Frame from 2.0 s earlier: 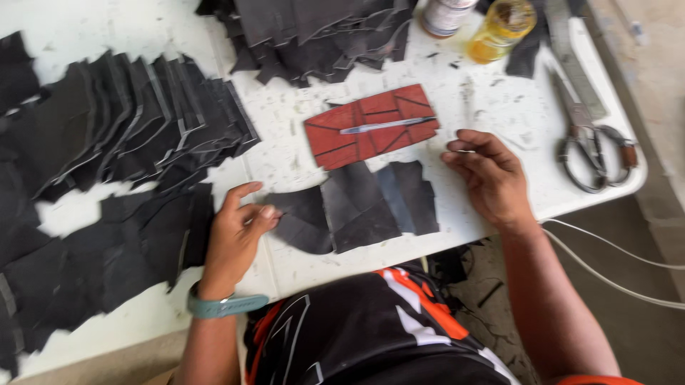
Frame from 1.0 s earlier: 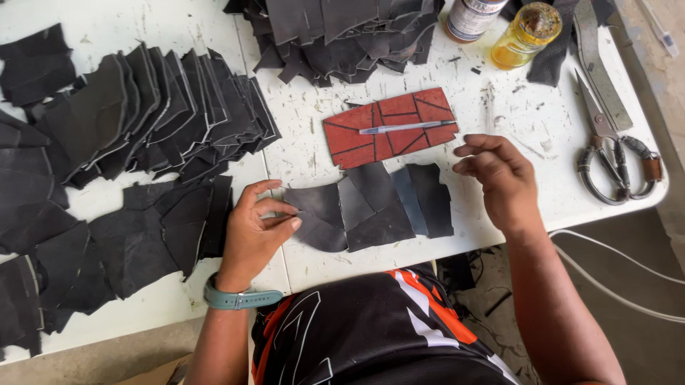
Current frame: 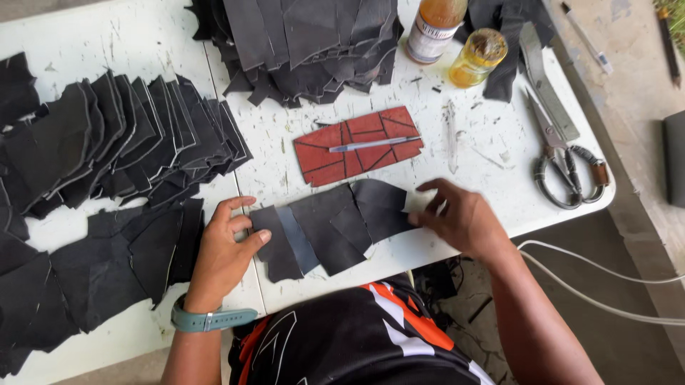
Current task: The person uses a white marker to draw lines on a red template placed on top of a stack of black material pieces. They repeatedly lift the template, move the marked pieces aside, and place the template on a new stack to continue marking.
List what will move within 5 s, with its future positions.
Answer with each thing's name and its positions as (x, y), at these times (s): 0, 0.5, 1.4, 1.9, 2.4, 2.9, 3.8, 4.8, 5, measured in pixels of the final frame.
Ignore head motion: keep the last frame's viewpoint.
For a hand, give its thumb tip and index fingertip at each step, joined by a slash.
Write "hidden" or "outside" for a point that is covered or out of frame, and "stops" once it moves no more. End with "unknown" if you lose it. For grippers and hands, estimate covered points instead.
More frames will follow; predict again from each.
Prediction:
black leather patchwork panel: (330, 227) (329, 231) (334, 234) (335, 232) (335, 229) (333, 227) (332, 233) (343, 272) (339, 273)
red template with black lines: (358, 145) (358, 145) (358, 145) (358, 145) (358, 145) (358, 145) (358, 155) (334, 239) (330, 238)
clear ballpoint pen: (374, 143) (392, 132) (435, 109) stops
left hand: (268, 234)/(255, 199) (266, 231)/(263, 213) (346, 236)/(343, 206) (353, 248)/(341, 204) (355, 244)/(342, 200) (357, 245)/(344, 207) (318, 158)/(304, 139) (282, 245)/(266, 232) (276, 243)/(264, 232)
right hand: (418, 208)/(425, 183) (420, 139)/(410, 132) (361, 220)/(366, 197) (372, 217)/(375, 200) (368, 216)/(371, 201) (363, 198)/(366, 185) (401, 151)/(419, 131) (408, 221)/(406, 200) (417, 204)/(410, 189)

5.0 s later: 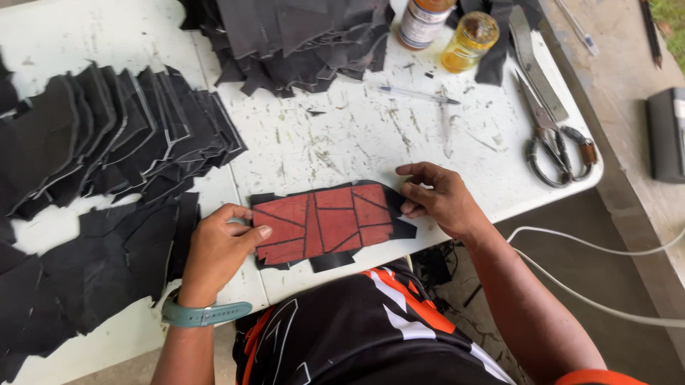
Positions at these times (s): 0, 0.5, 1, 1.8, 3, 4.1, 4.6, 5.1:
black leather patchwork panel: (332, 259) (331, 256) (330, 264) (351, 222) (365, 204) (353, 197) (352, 198) (354, 207)
red template with black lines: (322, 222) (323, 218) (324, 228) (336, 184) (359, 158) (345, 157) (343, 160) (344, 166)
left hand: (267, 231)/(255, 221) (269, 228)/(256, 220) (273, 234)/(256, 202) (269, 192)/(264, 161) (297, 169)/(283, 144) (279, 162)/(270, 139) (281, 168)/(272, 143) (281, 170)/(273, 141)
right hand: (406, 187)/(399, 173) (399, 192)/(396, 173) (391, 194)/(392, 165) (402, 180)/(400, 142) (428, 155)/(409, 126) (415, 159)/(406, 137) (414, 162)/(405, 140) (413, 167)/(395, 138)

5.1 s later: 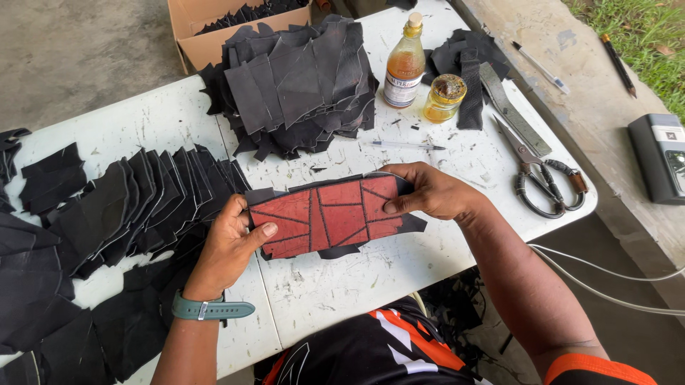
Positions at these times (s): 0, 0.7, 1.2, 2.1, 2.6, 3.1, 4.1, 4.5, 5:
black leather patchwork panel: (338, 251) (345, 260) (359, 264) (338, 280) (306, 258) (321, 269) (325, 275) stops
red template with black lines: (325, 217) (330, 220) (344, 224) (325, 248) (422, 184) stops
left hand: (275, 226)/(268, 204) (279, 230)/(279, 202) (290, 233)/(293, 207) (284, 261)/(275, 240) (256, 262)/(217, 232) (323, 254)/(319, 234) (328, 233)/(326, 235) (334, 251)/(329, 234) (333, 253)/(321, 229)
right hand: (386, 212)/(368, 189) (388, 205)/(369, 186) (395, 204)/(379, 186) (354, 239)/(354, 211) (418, 190)/(423, 161) (361, 214)/(356, 194) (344, 238)/(347, 241) (349, 253)/(340, 224) (349, 254)/(339, 226)

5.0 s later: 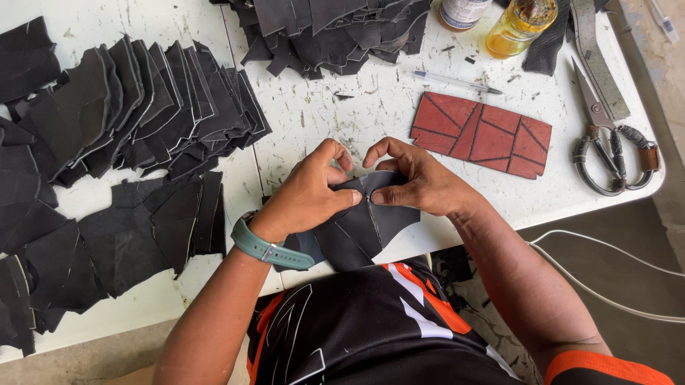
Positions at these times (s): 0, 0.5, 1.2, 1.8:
left hand: (355, 199)/(345, 168) (355, 200)/(345, 167) (356, 215)/(351, 177) (355, 199)/(354, 160)
right hand: (374, 203)/(367, 168) (372, 205)/(359, 171) (370, 219)/(354, 183) (367, 205)/(361, 184)

